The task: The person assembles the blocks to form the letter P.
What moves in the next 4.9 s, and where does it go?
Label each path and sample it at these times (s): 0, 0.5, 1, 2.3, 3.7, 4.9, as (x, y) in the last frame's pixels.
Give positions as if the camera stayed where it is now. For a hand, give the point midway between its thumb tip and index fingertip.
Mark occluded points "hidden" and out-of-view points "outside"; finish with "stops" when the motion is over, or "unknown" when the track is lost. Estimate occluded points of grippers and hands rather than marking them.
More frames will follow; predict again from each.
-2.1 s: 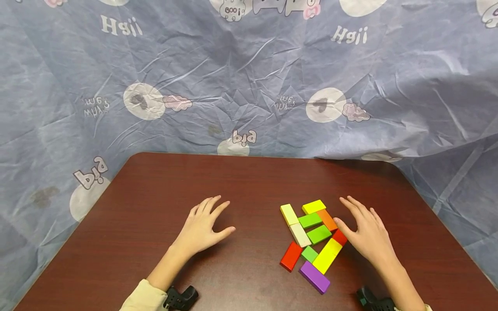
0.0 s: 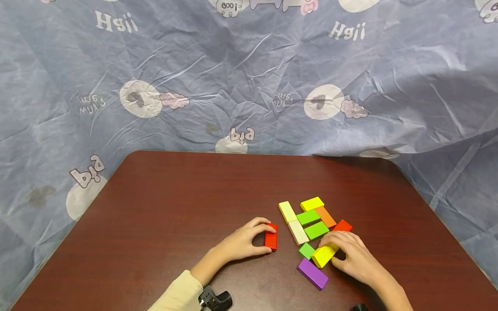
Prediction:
red block: (271, 237) (254, 223) (254, 222) (253, 223) (258, 221) (258, 221)
long yellow block: (326, 253) (313, 239) (267, 249) (254, 256) (259, 253) (259, 253)
pale yellow block: (287, 212) (287, 212) (287, 212) (287, 212) (287, 212) (275, 205)
left hand: (280, 242) (263, 228) (263, 226) (262, 224) (265, 241) (267, 248)
right hand: (331, 254) (314, 240) (266, 251) (259, 242) (274, 223) (280, 218)

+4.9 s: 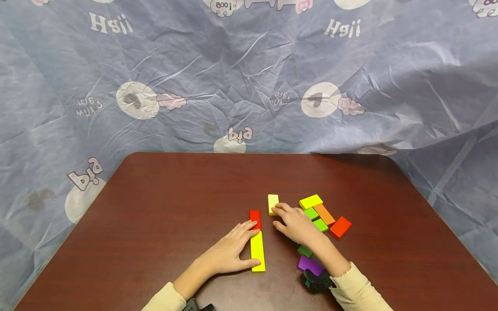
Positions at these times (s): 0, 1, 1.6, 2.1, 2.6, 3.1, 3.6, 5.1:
pale yellow block: (273, 204) (253, 201) stops
short yellow block: (310, 201) (310, 201) (310, 201) (310, 201) (309, 203) (285, 206) (278, 210) (254, 185)
right hand: (278, 216) (262, 210) (261, 215) (274, 209) (314, 206) (293, 212) (285, 218) (261, 194)

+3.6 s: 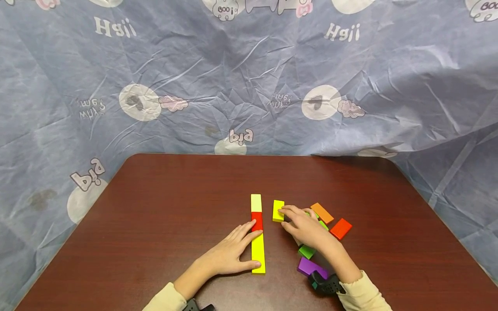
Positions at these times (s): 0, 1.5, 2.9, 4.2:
short yellow block: (279, 211) (254, 186) stops
green rectangular block: (307, 216) (307, 216) hidden (279, 209)
right hand: (285, 219) (262, 195) (286, 205) (289, 215)

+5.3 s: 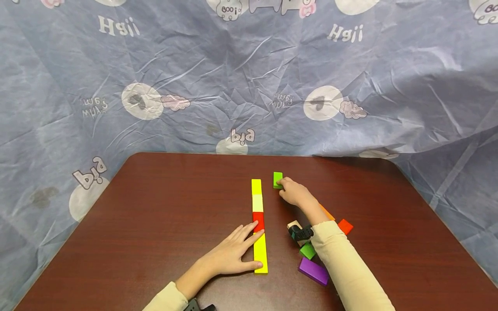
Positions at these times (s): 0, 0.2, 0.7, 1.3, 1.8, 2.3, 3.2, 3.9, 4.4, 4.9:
red block: (258, 222) (258, 222) (258, 222) (258, 222) (264, 223) (271, 228) stops
long yellow block: (261, 253) (261, 253) (261, 253) (261, 253) (266, 254) (274, 261) stops
pale yellow block: (258, 203) (258, 203) (258, 203) (258, 203) (263, 204) (270, 208) stops
short yellow block: (257, 187) (257, 187) (257, 187) (257, 187) (263, 187) (269, 191) stops
green rectangular block: (278, 180) (274, 174) (261, 169) (255, 172) (263, 173) (269, 175) stops
orange block: (328, 214) (328, 214) (328, 214) (328, 214) (328, 214) (328, 214) (328, 214) (314, 209) (311, 208) (299, 210)
right hand: (285, 187) (281, 180) (267, 175) (261, 181) (268, 182) (275, 186) (277, 187) (315, 210) (318, 211) (303, 215)

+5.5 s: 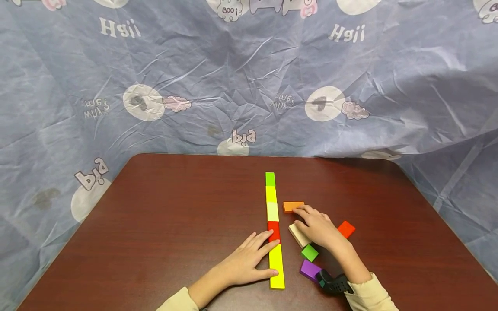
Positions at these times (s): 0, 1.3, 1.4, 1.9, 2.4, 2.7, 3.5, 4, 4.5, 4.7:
orange block: (293, 206) (283, 177) stops
cream wooden block: (299, 236) (299, 236) (299, 236) (299, 236) (297, 226) (295, 221) (296, 214) (309, 199) (306, 184) (303, 182)
right hand: (301, 215) (288, 184) (289, 183) (299, 203) (298, 220) (297, 218) (303, 219) (315, 203) (314, 188) (311, 186)

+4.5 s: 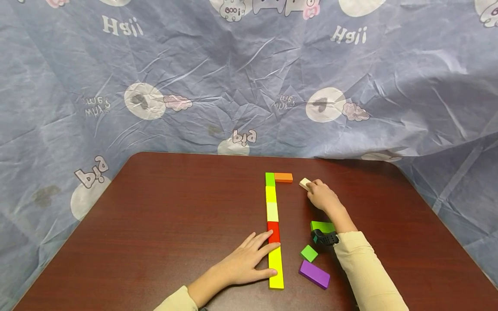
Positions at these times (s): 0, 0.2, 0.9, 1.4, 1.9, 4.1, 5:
green rectangular block: (322, 227) (322, 227) (322, 227) (322, 227) (322, 227) (319, 199) (315, 194)
right hand: (314, 188) (311, 186) (308, 185) (308, 185) (315, 196) (323, 199) (320, 195)

